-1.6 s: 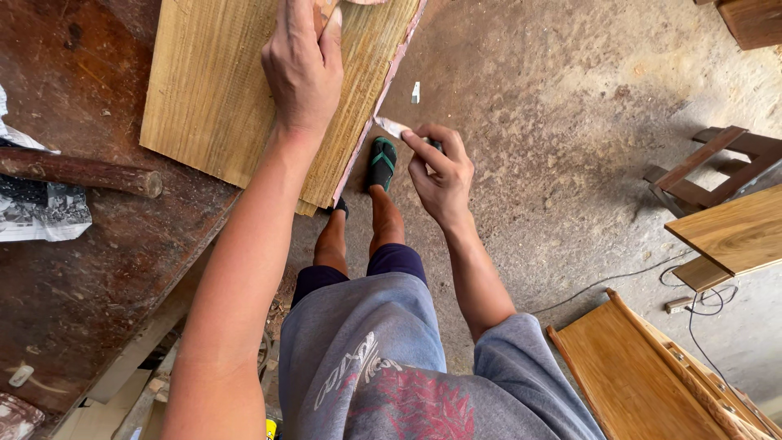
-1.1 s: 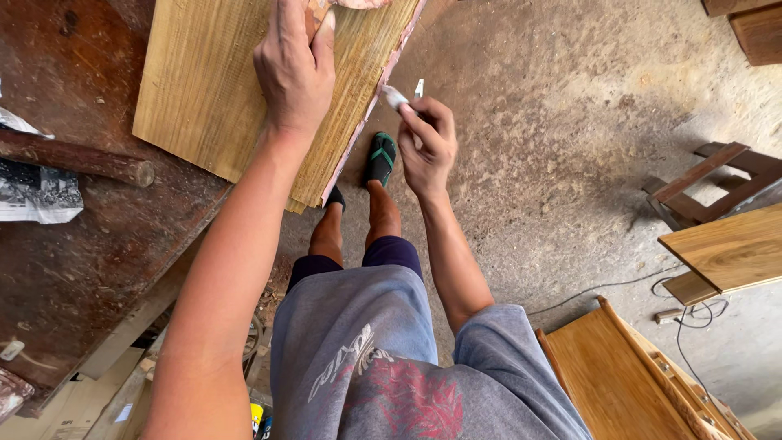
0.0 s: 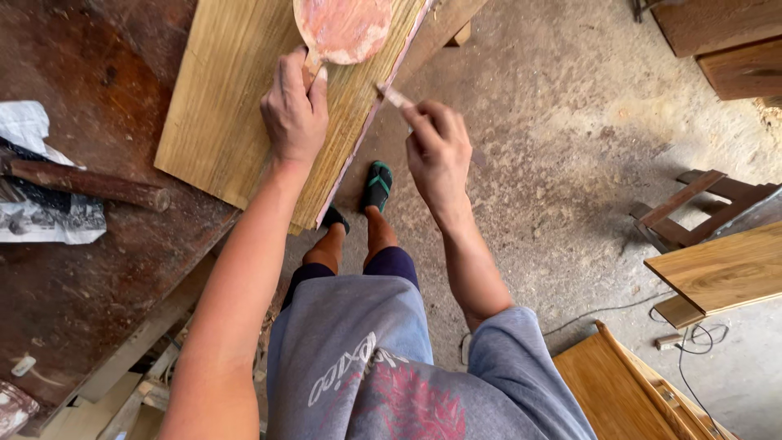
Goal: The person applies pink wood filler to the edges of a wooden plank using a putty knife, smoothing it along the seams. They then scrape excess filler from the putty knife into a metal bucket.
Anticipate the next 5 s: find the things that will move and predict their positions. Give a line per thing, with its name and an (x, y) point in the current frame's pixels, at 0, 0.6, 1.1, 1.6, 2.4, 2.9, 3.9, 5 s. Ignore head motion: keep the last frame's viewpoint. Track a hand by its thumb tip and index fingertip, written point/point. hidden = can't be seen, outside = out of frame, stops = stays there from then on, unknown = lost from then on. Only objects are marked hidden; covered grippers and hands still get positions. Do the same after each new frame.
small putty knife: (402, 103) (443, 44) (442, 28) (438, 61) (419, 27) (428, 68) (407, 185) (89, 204)
round wooden paddle with pink filler: (342, 22) (340, 10) (348, 7) outside outside outside outside outside
left hand: (318, 73)/(304, 50) (318, 75)/(302, 53) (319, 73)/(302, 52) (320, 74)/(302, 52) (316, 66)/(297, 44) (302, 56)/(285, 42) (104, 272)/(88, 276) (139, 285)/(123, 276)
right hand: (418, 136)/(410, 114) (447, 74)/(446, 50) (445, 62)/(445, 37) (434, 72)/(436, 49) (419, 64)/(420, 46) (425, 65)/(425, 46) (406, 205)/(411, 183) (113, 215)/(80, 195)

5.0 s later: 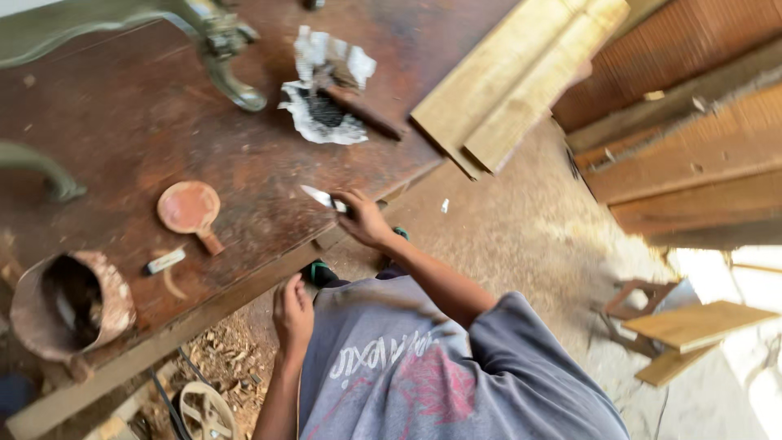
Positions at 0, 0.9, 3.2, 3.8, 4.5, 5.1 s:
small putty knife: (330, 202) (564, 262) (565, 227) (592, 193) (593, 180) (455, 120)
narrow wooden plank: (546, 83) (521, 87) outside (388, 37) (413, 102) (506, 82)
left hand: (300, 288)/(298, 274) (427, 170)/(428, 143) outside outside (427, 72)/(418, 54) (288, 261)/(267, 260)
right hand: (340, 215)/(332, 193) (553, 277)/(564, 268) (556, 235)/(566, 225) (582, 203)/(591, 193) (589, 191)/(594, 179) (463, 131)/(461, 116)

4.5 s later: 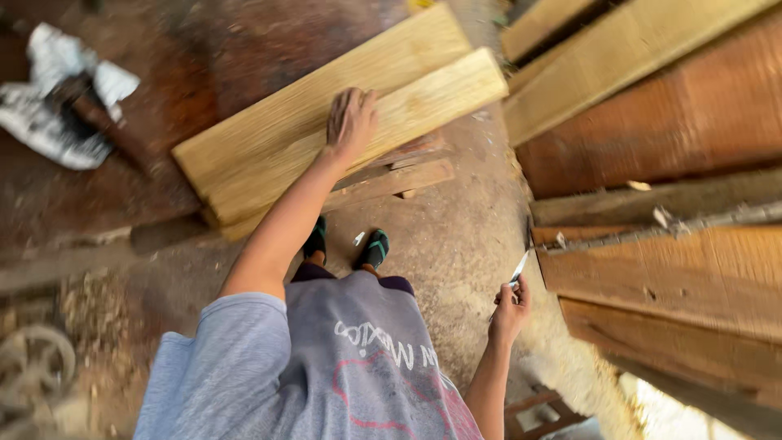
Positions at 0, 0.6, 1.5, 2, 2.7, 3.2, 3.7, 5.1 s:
small putty knife: (517, 274) (381, 169) (352, 132) (349, 125) (120, 114) (118, 122) (124, 101) (125, 115)
round wooden paddle with pink filler: outside outside outside outside (85, 84) (107, 95) (117, 103) (121, 101)
narrow wooden plank: (360, 137) (258, 60) stops
left hand: (377, 114)/(372, 94) (187, 247)/(167, 239) (119, 130)/(102, 120) (111, 110)/(90, 103) (100, 135)/(87, 120) (106, 140)/(91, 123) (104, 137)/(93, 124) (109, 142)/(97, 130)
right hand: (508, 284)/(520, 273) (384, 183)/(387, 168) (356, 136)/(354, 125) (344, 133)/(348, 128) (132, 117)/(135, 118) (131, 123)/(132, 123) (134, 105)/(134, 104) (136, 118)/(135, 118)

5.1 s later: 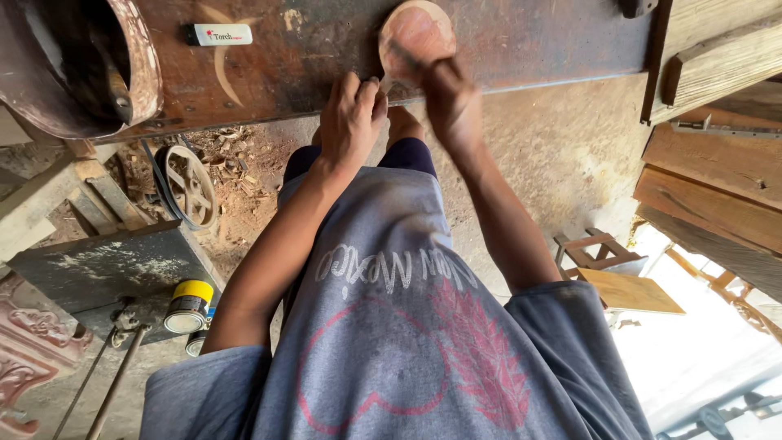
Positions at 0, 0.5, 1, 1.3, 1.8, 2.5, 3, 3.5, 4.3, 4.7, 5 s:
small putty knife: (415, 64) (440, 40) (438, 55) (444, 89) (421, 103) (434, 44) (433, 25) (656, 148) (740, 276) outside outside
round wooden paddle with pink filler: (415, 40) (413, 42) (409, 46) (413, 47) (414, 43) (417, 36) (414, 35) (445, 13) outside outside outside
left hand: (381, 101)/(372, 84) (379, 102)/(370, 81) (376, 100)/(366, 82) (375, 99)/(366, 82) (378, 97)/(369, 80) (380, 94)/(371, 74) (377, 86)/(369, 71) (412, 62)/(395, 49) outside outside outside
right hand: (431, 73)/(430, 74) (445, 72)/(446, 73) (440, 86)/(441, 92) (452, 99)/(455, 109) (447, 99)/(451, 114) (435, 79)/(437, 82) (432, 55)/(432, 40) (644, 170)/(649, 163) (734, 282)/(730, 279) outside outside

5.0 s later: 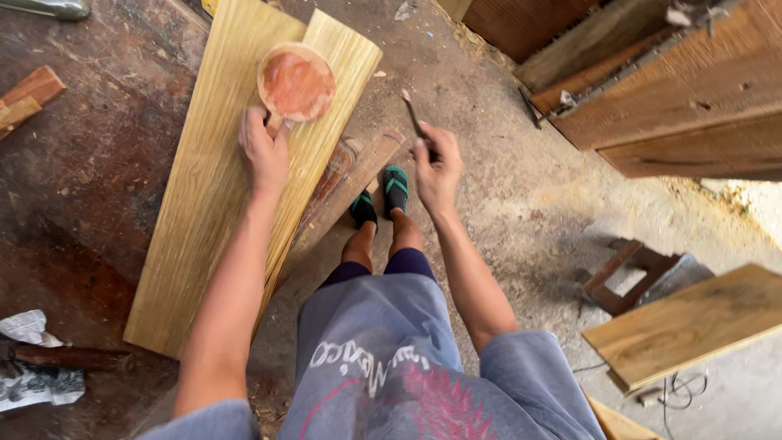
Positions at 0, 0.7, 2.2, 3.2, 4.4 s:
small putty knife: (417, 123) (394, 101) (392, 101) (419, 65) (409, 63)
round wooden paddle with pink filler: (296, 83) (306, 105) (318, 91) (326, 88) (322, 84)
left hand: (287, 124)/(268, 118) (299, 134)/(282, 123) (304, 128)/(289, 116) (309, 122)/(297, 113) (308, 121)/(295, 111)
right hand: (417, 143)/(420, 127) (399, 125)/(397, 108) (402, 125)/(397, 109) (435, 81)/(426, 67) (425, 87)/(418, 70)

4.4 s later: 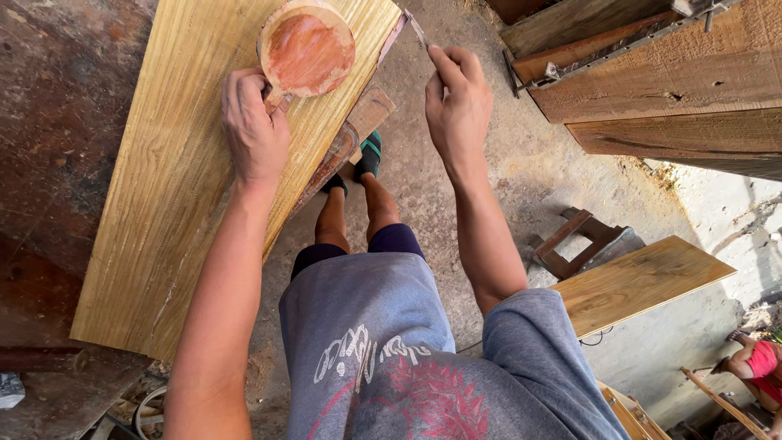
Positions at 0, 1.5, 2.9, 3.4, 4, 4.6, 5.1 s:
small putty knife: (424, 40) (420, 43) (405, 76) (414, 76) (405, 65) (419, 89) (409, 57)
round wooden paddle with pink filler: (305, 49) (312, 34) (327, 15) (322, 12) (325, 14) (318, 20) (316, 20)
left hand: (283, 94)/(266, 84) (288, 79)/(271, 68) (297, 58)/(284, 50) (294, 58)/(278, 50) (300, 58)/(280, 50) (293, 62)/(275, 53) (291, 60)/(272, 52)
right hand: (438, 76)/(434, 54) (436, 79)/(430, 55) (413, 93)/(410, 75) (418, 100)/(417, 78) (408, 98)/(406, 78) (417, 96)/(411, 75) (417, 97)/(413, 71)

